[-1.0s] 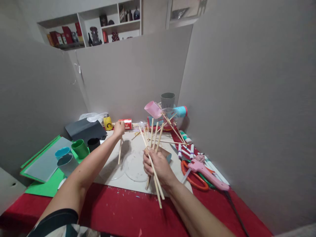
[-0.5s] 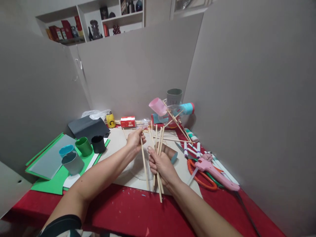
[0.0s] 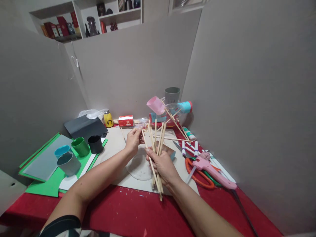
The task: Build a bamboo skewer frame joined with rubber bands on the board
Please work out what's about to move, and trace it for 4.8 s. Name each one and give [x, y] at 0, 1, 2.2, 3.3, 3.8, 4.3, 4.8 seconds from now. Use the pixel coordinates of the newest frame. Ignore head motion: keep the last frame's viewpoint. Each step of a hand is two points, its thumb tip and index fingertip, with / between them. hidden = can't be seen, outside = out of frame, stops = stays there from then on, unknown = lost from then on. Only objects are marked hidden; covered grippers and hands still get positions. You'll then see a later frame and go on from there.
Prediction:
bundle of bamboo sticks: [157, 159] [155, 161] [155, 161] [156, 165] [152, 164] stops
left hand: [143, 126]/[142, 133] [143, 133]/[146, 135] [142, 133]/[143, 140] [130, 134]/[132, 135] [151, 141]/[156, 147] stops

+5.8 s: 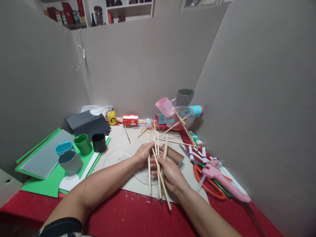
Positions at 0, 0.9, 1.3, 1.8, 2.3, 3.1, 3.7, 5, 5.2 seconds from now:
left hand: [156, 141]/[161, 149] [151, 140]/[157, 148] [152, 140]/[159, 149] [155, 140]/[160, 150] [157, 141]/[163, 153] [158, 144]/[163, 157] [154, 137]/[157, 143] unknown
right hand: [152, 154]/[153, 150] [154, 155]/[152, 154] [153, 156]/[151, 153] [152, 157]/[150, 156] [154, 156]/[154, 158] [153, 155]/[155, 157] [159, 151]/[156, 156] [156, 153]/[152, 157] [155, 154]/[151, 158]

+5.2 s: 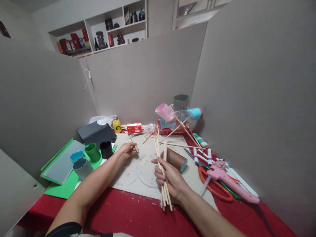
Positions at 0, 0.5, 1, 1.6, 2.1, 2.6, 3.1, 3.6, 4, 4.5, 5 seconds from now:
bundle of bamboo sticks: [162, 174] [163, 173] [167, 169] [171, 167] [170, 167] [171, 166] [171, 166] [171, 167] [171, 166] [170, 167] [167, 169]
single bamboo stick: [134, 145] [142, 156] [152, 176] [152, 167] [155, 171] [163, 170] [163, 169] [171, 173] [171, 173] [170, 174] [164, 174]
single bamboo stick: [148, 138] [148, 138] [148, 138] [148, 138] [148, 138] [148, 138] [148, 138] [148, 138] [148, 138] [143, 139] [149, 149]
left hand: [136, 141]/[138, 143] [145, 155]/[145, 155] [162, 172]/[153, 173] [159, 163]/[158, 173] [157, 168]/[160, 177] [167, 170]/[165, 179] [164, 166]/[165, 177] [149, 147]/[149, 150] [145, 141]/[144, 140] [138, 146]/[138, 145] [144, 153]/[143, 150]
right hand: [158, 158]/[154, 162] [155, 157]/[155, 161] [157, 155]/[162, 161] [161, 153]/[166, 159] [161, 153]/[164, 159] [162, 153]/[166, 159] [163, 153]/[167, 161] [164, 153]/[168, 161] [165, 153]/[168, 160] [163, 154]/[168, 161] [160, 156]/[162, 160]

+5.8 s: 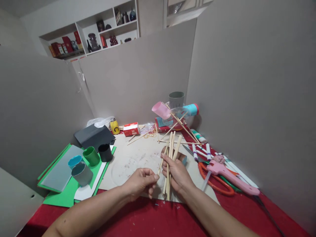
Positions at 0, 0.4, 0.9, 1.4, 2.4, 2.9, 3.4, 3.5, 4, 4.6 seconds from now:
bundle of bamboo sticks: [169, 166] [170, 165] [169, 165] [170, 165] [166, 167] [167, 165] [163, 169] [162, 169] [161, 169] [152, 164]
single bamboo stick: [162, 161] [160, 161] [158, 162] [157, 160] [156, 162] [158, 156] [155, 161] [154, 162] hidden hidden
left hand: [160, 176]/[154, 180] [157, 175]/[152, 179] [157, 178]/[153, 182] [157, 179]/[153, 180] [157, 185]/[152, 184] [158, 182]/[156, 183] [164, 183]/[163, 184] [165, 182]/[161, 180] [165, 178]/[164, 183] [153, 170]/[157, 176]
right hand: [159, 153]/[165, 158] [160, 152]/[164, 157] [158, 153]/[164, 159] [158, 153]/[166, 160] [156, 155]/[163, 163] [156, 154]/[162, 160] [152, 157]/[158, 163] [152, 158]/[158, 164] [153, 156]/[155, 163] [155, 156]/[154, 161]

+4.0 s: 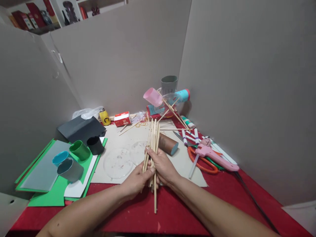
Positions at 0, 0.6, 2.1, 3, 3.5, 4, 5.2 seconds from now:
bundle of bamboo sticks: [154, 158] [144, 153] [150, 157] [150, 159] [151, 162] [151, 161] [151, 158]
left hand: [157, 167]/[157, 171] [146, 160]/[149, 165] [145, 162]/[149, 168] [144, 161]/[151, 163] [143, 162]/[145, 166] [144, 159]/[144, 165] [144, 160]/[151, 168]

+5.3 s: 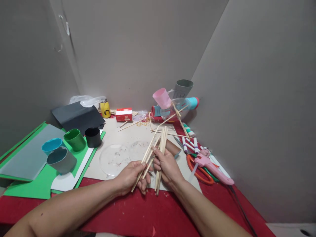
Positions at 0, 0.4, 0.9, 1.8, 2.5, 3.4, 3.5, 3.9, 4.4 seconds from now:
bundle of bamboo sticks: [157, 159] [159, 159] [168, 161] [164, 159] [163, 159] [156, 166] [156, 167] [153, 164] [154, 162]
single bamboo stick: [129, 126] [129, 126] [129, 126] [134, 128] [143, 141] [145, 138] [144, 138] [140, 138] [139, 139]
left hand: [149, 162]/[153, 171] [151, 165]/[152, 177] [138, 134]/[137, 136] [135, 129]/[134, 126] [154, 148]/[152, 146] [156, 142]/[151, 147] [155, 141]/[149, 146] [151, 140]/[147, 145] [149, 138]/[147, 144]
right hand: [152, 147]/[155, 149] [153, 146]/[154, 150] [167, 142]/[161, 150] [162, 141]/[157, 149] [162, 141]/[156, 148] [150, 148]/[144, 154] [150, 147]/[143, 153] [146, 152]/[143, 154] [147, 151]/[145, 155]

